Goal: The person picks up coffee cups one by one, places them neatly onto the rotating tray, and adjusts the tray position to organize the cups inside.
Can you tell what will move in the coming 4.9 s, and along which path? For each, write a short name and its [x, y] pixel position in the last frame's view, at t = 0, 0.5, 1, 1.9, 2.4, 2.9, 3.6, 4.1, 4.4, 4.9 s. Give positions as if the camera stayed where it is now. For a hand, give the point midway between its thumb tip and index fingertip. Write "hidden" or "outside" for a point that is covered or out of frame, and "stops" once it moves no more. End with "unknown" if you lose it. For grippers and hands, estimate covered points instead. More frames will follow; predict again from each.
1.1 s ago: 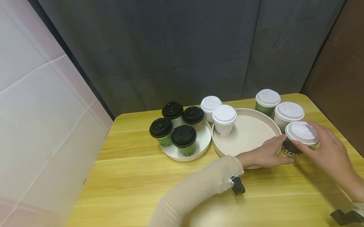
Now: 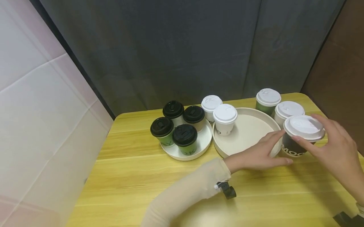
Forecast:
dark coffee cup with white lid: [300, 136] [291, 136] [280, 135] [253, 134] [241, 136] [236, 138] [232, 139] stops
left hand: [279, 143] [272, 144] [262, 145] [237, 145] [226, 146] [221, 148] [218, 149] [217, 149] stops
right hand: [294, 127] [286, 127] [274, 128] [247, 128] [235, 131] [230, 134] [225, 135] stops

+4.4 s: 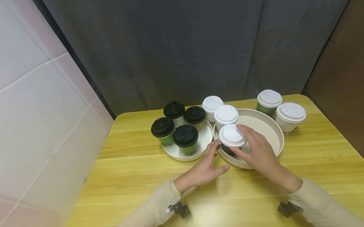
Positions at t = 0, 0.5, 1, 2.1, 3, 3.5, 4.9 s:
dark coffee cup with white lid: [232, 140] [232, 140] [232, 140] [232, 140] [232, 140] [230, 139] [224, 129]
white coffee cup with lettering: [226, 118] [226, 118] [226, 118] [226, 118] [226, 118] [227, 117] [236, 112]
left hand: [217, 151] [216, 150] [213, 153] [232, 174] [244, 179] [241, 179] [226, 169]
right hand: [226, 137] [226, 137] [231, 138] [254, 152] [258, 161] [256, 160] [247, 164]

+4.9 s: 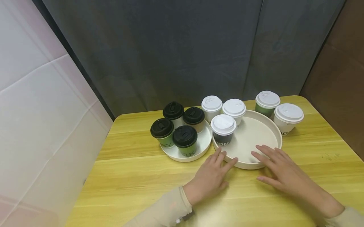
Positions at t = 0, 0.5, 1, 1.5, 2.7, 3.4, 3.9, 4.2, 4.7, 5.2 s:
left hand: [225, 170] [221, 166] [218, 163] [218, 163] [257, 141] [268, 123] [269, 119] [268, 119] [269, 121] [273, 119]

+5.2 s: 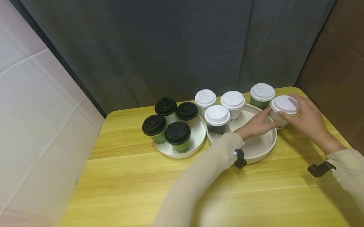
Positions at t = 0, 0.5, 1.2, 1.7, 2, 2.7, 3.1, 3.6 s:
white coffee cup with lettering: [283, 112] [288, 110] [289, 110] [282, 114] [278, 116] [264, 125] [256, 130] [246, 132]
left hand: [268, 113] [271, 113] [271, 114] [265, 119] [261, 122] [247, 135] [239, 139] [229, 144]
right hand: [276, 103] [282, 99] [282, 99] [275, 104] [270, 107] [255, 118] [247, 124] [238, 127]

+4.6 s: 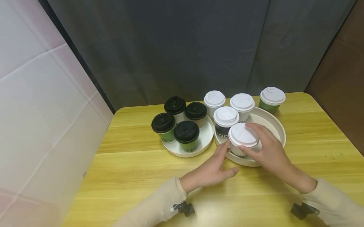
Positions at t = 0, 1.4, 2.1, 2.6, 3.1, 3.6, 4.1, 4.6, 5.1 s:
dark coffee cup with white lid: [225, 121] [225, 121] [225, 121] [225, 121] [225, 121] [225, 121] [225, 121] [227, 117] [229, 113]
white coffee cup with lettering: [243, 139] [239, 140] [239, 140] [240, 140] [240, 140] [240, 140] [240, 140] [235, 138] [230, 135]
white coffee cup with lettering: [242, 107] [242, 107] [242, 107] [242, 107] [242, 107] [242, 107] [242, 107] [246, 108] [251, 109]
left hand: [226, 151] [221, 153] [220, 154] [221, 160] [238, 174] [247, 179] [246, 180] [240, 177] [231, 171]
right hand: [235, 136] [231, 138] [232, 136] [247, 137] [257, 143] [257, 153] [256, 155] stops

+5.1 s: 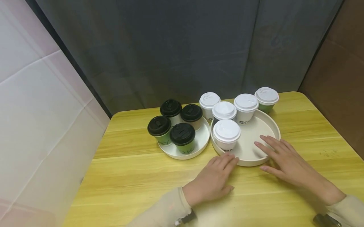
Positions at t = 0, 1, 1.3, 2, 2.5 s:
dark coffee cup with white lid: [224, 113] [227, 110] [229, 109] [232, 109] [234, 109]
white coffee cup with lettering: [226, 136] [223, 131] [222, 129] [221, 126] [220, 124]
white coffee cup with lettering: [245, 109] [251, 110] [252, 111] [256, 112] [258, 113]
left hand: [228, 172] [220, 166] [215, 163] [210, 157] [209, 156]
right hand: [250, 155] [246, 157] [244, 157] [241, 159] [239, 159]

